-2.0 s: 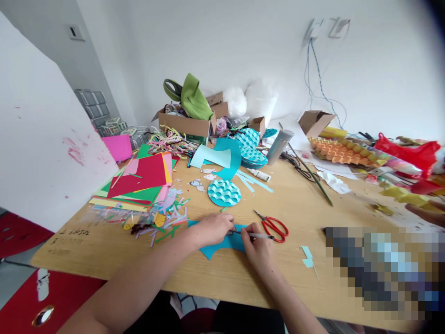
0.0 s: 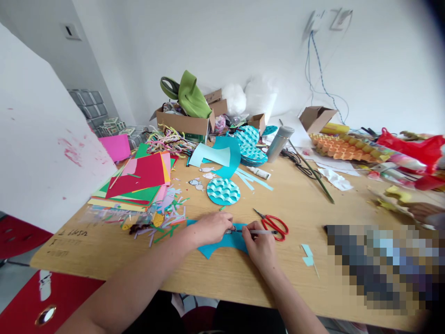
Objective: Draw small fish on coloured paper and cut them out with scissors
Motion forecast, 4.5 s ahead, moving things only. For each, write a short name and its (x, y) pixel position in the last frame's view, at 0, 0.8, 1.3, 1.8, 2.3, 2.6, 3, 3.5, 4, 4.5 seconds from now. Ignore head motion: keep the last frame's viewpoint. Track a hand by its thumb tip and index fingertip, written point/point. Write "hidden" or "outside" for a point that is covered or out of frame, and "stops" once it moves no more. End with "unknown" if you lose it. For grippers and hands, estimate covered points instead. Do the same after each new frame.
grey pen with black tip: (256, 232) (254, 235) (253, 236) (254, 237) (242, 242) (241, 244) (242, 242) (244, 247) (249, 241) (251, 238)
left hand: (230, 230)/(231, 235) (231, 230)/(232, 234) (231, 231)/(233, 233) (222, 230)/(233, 235) (220, 228)/(231, 232) (222, 229)/(230, 233) (221, 229)/(231, 233) (225, 230)/(231, 234) stops
right hand: (243, 226)/(246, 235) (238, 228)/(240, 237) (239, 230)/(241, 240) (237, 231)/(240, 236) (229, 237)/(227, 241) (227, 237)/(226, 241) (229, 236)/(229, 242) (231, 239)/(231, 246) (234, 235)/(234, 244) (236, 231)/(238, 241)

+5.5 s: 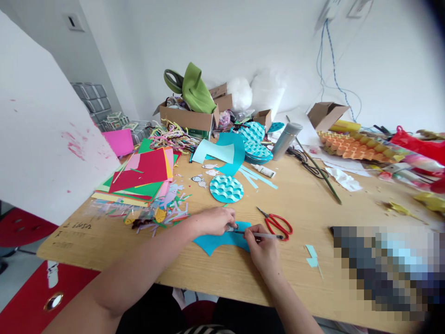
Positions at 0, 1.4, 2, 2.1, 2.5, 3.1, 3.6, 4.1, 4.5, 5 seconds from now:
grey pen with black tip: (259, 235) (253, 229) (229, 207) (230, 207) (229, 208) (228, 208) (227, 209) stops
left hand: (230, 228)/(235, 232) (245, 245)/(237, 226) (250, 247)/(234, 228) stops
right hand: (245, 226)/(247, 237) (246, 223)/(241, 219) (221, 201)/(226, 213) (222, 202)/(226, 215) (220, 203)/(225, 217) (214, 210)/(220, 218) (213, 210)/(220, 221) (214, 212)/(219, 224) stops

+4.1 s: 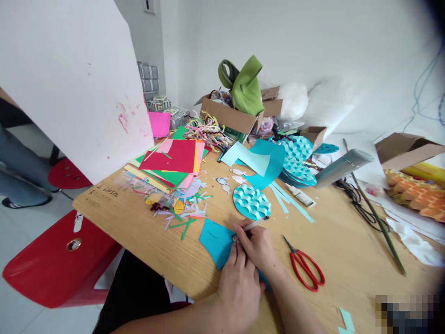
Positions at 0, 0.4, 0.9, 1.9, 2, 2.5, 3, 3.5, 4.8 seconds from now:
grey pen with black tip: (250, 226) (249, 228) (249, 228) (251, 228) (251, 229) (248, 229) (248, 230) (248, 230) (346, 275)
left hand: (265, 279)/(255, 249) (266, 280)/(255, 250) (266, 279)/(257, 248) (266, 279)/(257, 247) (266, 279)/(258, 246) (267, 279)/(259, 248) (267, 279)/(259, 248) (267, 280)/(257, 248) (245, 252)/(263, 233)
right hand: (236, 224)/(238, 238) (235, 225)/(237, 238) (234, 226)/(236, 237) (236, 226)/(238, 237) (235, 226)/(237, 237) (234, 227)/(235, 236) (233, 228)/(236, 237) (233, 228)/(235, 238) (302, 249)/(301, 256)

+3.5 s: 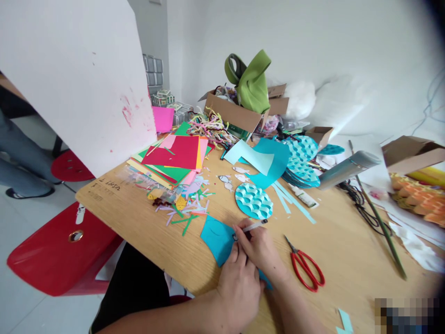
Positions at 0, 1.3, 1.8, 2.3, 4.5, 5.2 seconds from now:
grey pen with black tip: (250, 228) (351, 277) (263, 266) (256, 263) (265, 263) (267, 263)
left hand: (267, 278)/(258, 247) (247, 250)/(265, 232) (237, 238)/(257, 239) (239, 238)/(254, 241) (236, 243)/(249, 245) (238, 243)/(249, 243)
right hand: (235, 225)/(236, 236) (306, 250)/(304, 256) (249, 257)/(244, 253) (244, 254)/(240, 248) (253, 256)/(248, 254) (255, 257)/(250, 255)

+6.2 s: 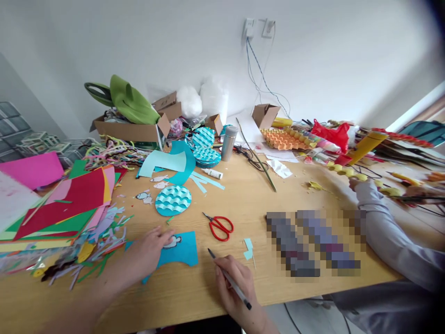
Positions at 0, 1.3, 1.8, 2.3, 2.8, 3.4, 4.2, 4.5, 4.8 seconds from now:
grey pen with black tip: (230, 279) hidden (185, 237) (181, 235) (182, 232) stops
small white paper fish template: (171, 241) (171, 241) (171, 241) (169, 241) (170, 241) (168, 237) (168, 239) (165, 242) (159, 240)
left hand: (153, 246)/(174, 233) (186, 262)/(180, 245) (128, 286)/(138, 269) (130, 288)/(138, 275) stops

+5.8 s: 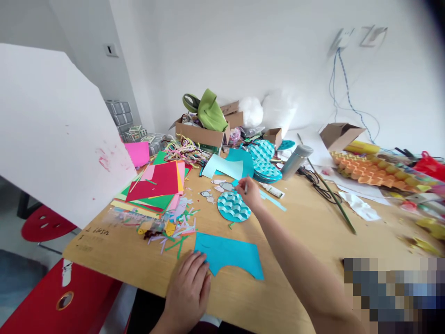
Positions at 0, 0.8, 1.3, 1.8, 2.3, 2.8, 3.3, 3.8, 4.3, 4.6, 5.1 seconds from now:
grey pen with black tip: (246, 186) (272, 261) (273, 261) (265, 256) (272, 258) (278, 259) (280, 259) (286, 257) (315, 295) (313, 289) (307, 284)
small white paper fish template: (228, 186) (218, 184) stops
left hand: (206, 275)/(212, 265) (209, 277)/(214, 271) (209, 277)/(214, 274) (209, 277)/(214, 275) (210, 277)/(214, 275) (209, 277)/(214, 274) (206, 278)/(212, 264) (207, 279)/(214, 277) (207, 284)/(212, 287) (206, 286)/(210, 292) (206, 288)/(209, 293)
right hand: (237, 186)/(240, 186) (264, 255)/(257, 257) (256, 259)/(257, 251) (245, 264)/(252, 249) (259, 258)/(260, 251) (262, 256)/(263, 253) (265, 255)/(264, 253) (271, 252)/(272, 243) (292, 286)/(294, 272) (292, 283)/(294, 271) (292, 282)/(290, 270)

